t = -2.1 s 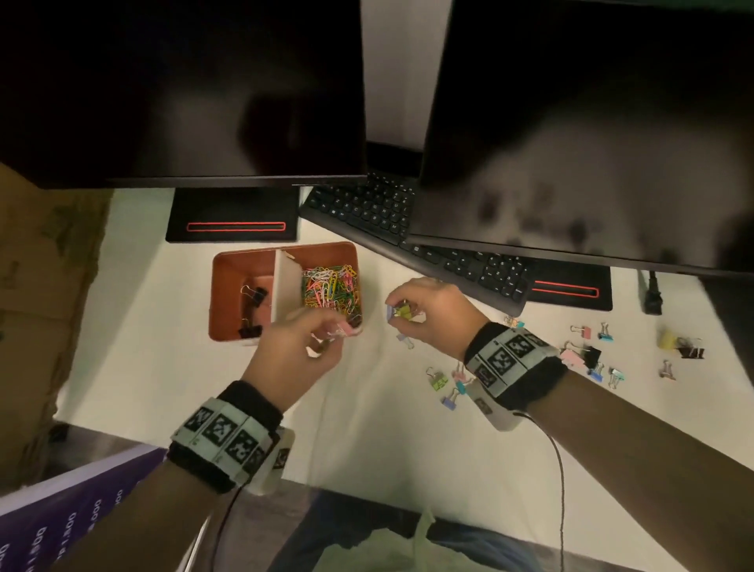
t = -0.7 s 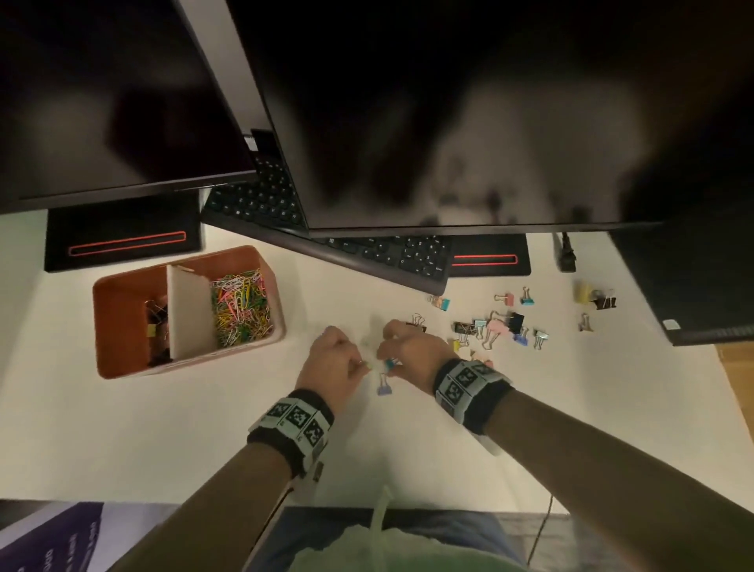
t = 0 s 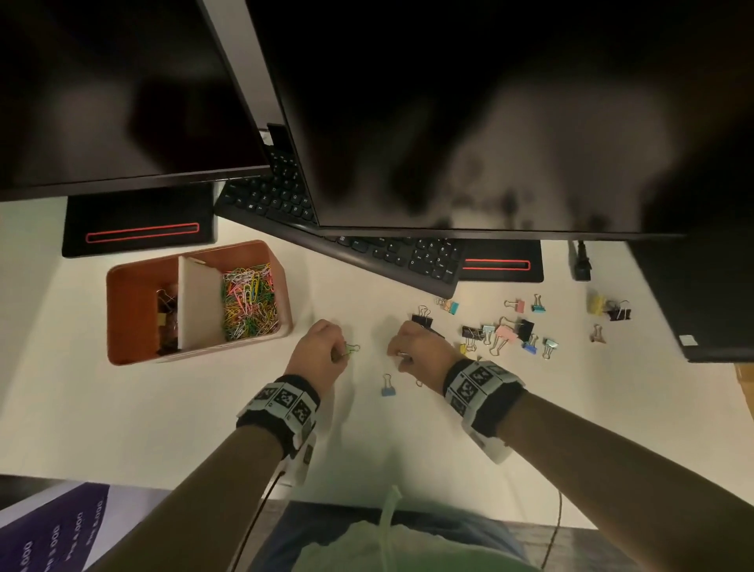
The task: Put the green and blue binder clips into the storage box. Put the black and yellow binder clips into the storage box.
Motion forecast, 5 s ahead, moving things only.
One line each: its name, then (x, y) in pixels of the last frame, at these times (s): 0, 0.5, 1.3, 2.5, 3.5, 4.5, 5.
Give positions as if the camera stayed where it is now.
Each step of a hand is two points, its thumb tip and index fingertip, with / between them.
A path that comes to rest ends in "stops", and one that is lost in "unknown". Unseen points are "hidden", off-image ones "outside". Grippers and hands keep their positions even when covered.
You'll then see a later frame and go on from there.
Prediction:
green binder clip: (345, 350) (332, 370) hidden hidden hidden hidden hidden
black and yellow binder clips: hidden (429, 338) (429, 338) (431, 336) (373, 336) (395, 344) (396, 337)
black binder clip: (422, 318) (422, 318) (422, 318) hidden (414, 336) (422, 332) (431, 324)
left hand: (340, 359)/(341, 354) (337, 376)/(343, 365) (122, 342)/(110, 301) (425, 349)/(436, 318) (380, 343)/(380, 321) (400, 355)/(404, 333) (399, 345)/(398, 334)
right hand: (402, 364)/(388, 354) (383, 390)/(378, 388) (117, 324)/(120, 302) (444, 336)/(436, 304) (416, 349)/(412, 336) (424, 339)/(410, 325) (434, 337)/(420, 316)

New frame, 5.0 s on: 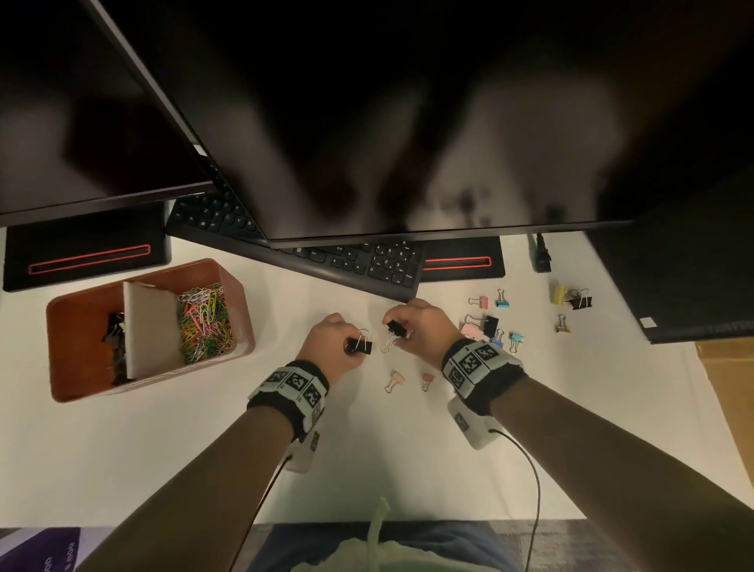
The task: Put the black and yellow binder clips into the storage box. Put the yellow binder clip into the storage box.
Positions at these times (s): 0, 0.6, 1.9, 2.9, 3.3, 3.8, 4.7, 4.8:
black and yellow binder clips: (360, 346) (311, 338) hidden hidden hidden hidden hidden hidden
black binder clip: (397, 329) (373, 328) hidden hidden hidden hidden hidden hidden
peach binder clip: (395, 380) (395, 380) (395, 380) (424, 375) hidden hidden hidden hidden
left hand: (364, 353)/(363, 342) (322, 347)/(321, 331) (359, 358)/(363, 333) (440, 387)/(435, 353) (431, 372)/(424, 358) (435, 382)/(441, 367) (433, 380)/(432, 354) (430, 378)/(431, 357)
right hand: (399, 341)/(384, 322) (379, 337)/(364, 317) (421, 379)/(422, 345) (456, 393)/(446, 352) (458, 390)/(452, 368) (465, 379)/(461, 370) (455, 397)/(442, 357) (455, 393)/(443, 362)

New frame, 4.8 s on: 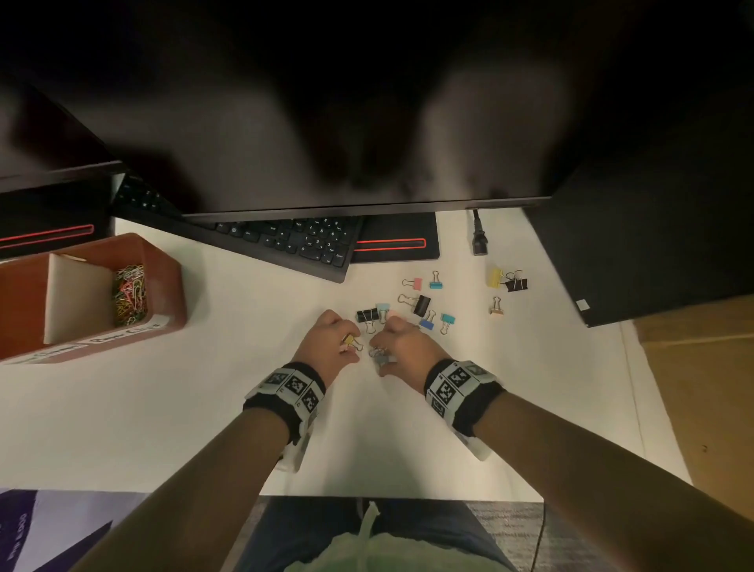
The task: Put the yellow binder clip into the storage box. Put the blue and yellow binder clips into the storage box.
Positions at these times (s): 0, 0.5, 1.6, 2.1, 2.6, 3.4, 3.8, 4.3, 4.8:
small yellow binder clip: (351, 342) (339, 345) (331, 349) (318, 347) (30, 313) hidden hidden hidden hidden
pale blue binder clip: (381, 356) (381, 354) (385, 354) (380, 362) (208, 303) hidden hidden hidden hidden
black and light blue binder clips: (371, 314) (371, 314) (371, 314) (371, 314) (371, 314) (371, 314) (371, 314) (363, 315) (330, 325)
black binder clip: (422, 305) (422, 305) (422, 305) (422, 305) (422, 305) (422, 305) (422, 305) (408, 299) (376, 321)
large pink binder clip: hidden hidden (390, 317) (390, 317) (390, 317) (390, 317) (390, 317) (378, 322) (367, 326)
left hand: (355, 356)/(359, 336) (340, 352)/(347, 339) (336, 354)/(342, 342) (327, 354)/(333, 340) (122, 328)/(113, 311) (64, 260)/(82, 261) (339, 328)/(353, 291) (366, 325)/(378, 302) (334, 336)/(338, 315)
right hand: (380, 371)/(372, 341) (380, 363)/(376, 344) (380, 362)/(379, 348) (380, 368)/(376, 358) (204, 306)/(206, 302) (98, 294)/(94, 290) (386, 327)/(405, 284) (379, 336)/(383, 297) (363, 339)/(365, 320)

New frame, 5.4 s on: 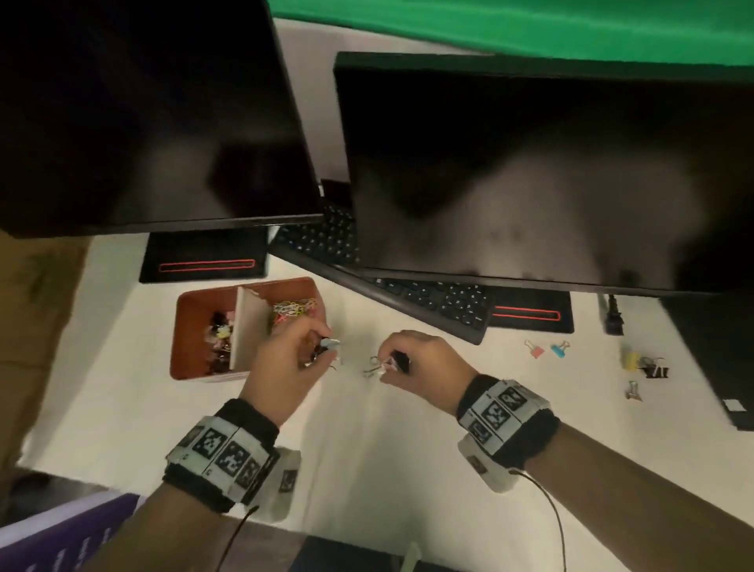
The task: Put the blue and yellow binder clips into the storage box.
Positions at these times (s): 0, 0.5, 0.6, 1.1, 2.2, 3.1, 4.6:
black and light blue binder clips: (325, 348) (202, 323) hidden hidden hidden hidden hidden
black binder clip: (399, 361) (218, 319) hidden hidden hidden hidden hidden
blue binder clip: (536, 402) (536, 402) (536, 402) (536, 402) (532, 414) (528, 365) (500, 385)
teal binder clip: (565, 407) (565, 407) (565, 407) (565, 407) (546, 421) (541, 368) (512, 386)
teal binder clip: (558, 350) (558, 350) (558, 350) (558, 350) (558, 350) (558, 350) (538, 382)
large yellow and black binder clips: (644, 364) (644, 364) (644, 364) (644, 364) (656, 380) (597, 379) (545, 382)
peach binder clip: (633, 392) (633, 392) (633, 392) (633, 392) (633, 392) (590, 383) hidden
left hand: (339, 359)/(337, 344) (183, 286)/(198, 297) (225, 284)/(237, 290) (520, 414)/(537, 389) (537, 420)/(546, 411) (544, 368)/(544, 366) (518, 395)/(519, 383)
right hand: (386, 380)/(385, 363) (205, 330)/(214, 311) (264, 335)/(261, 326) (619, 387)/(645, 349) (651, 384)/(651, 369) (598, 384)/(591, 369) (544, 386)/(535, 374)

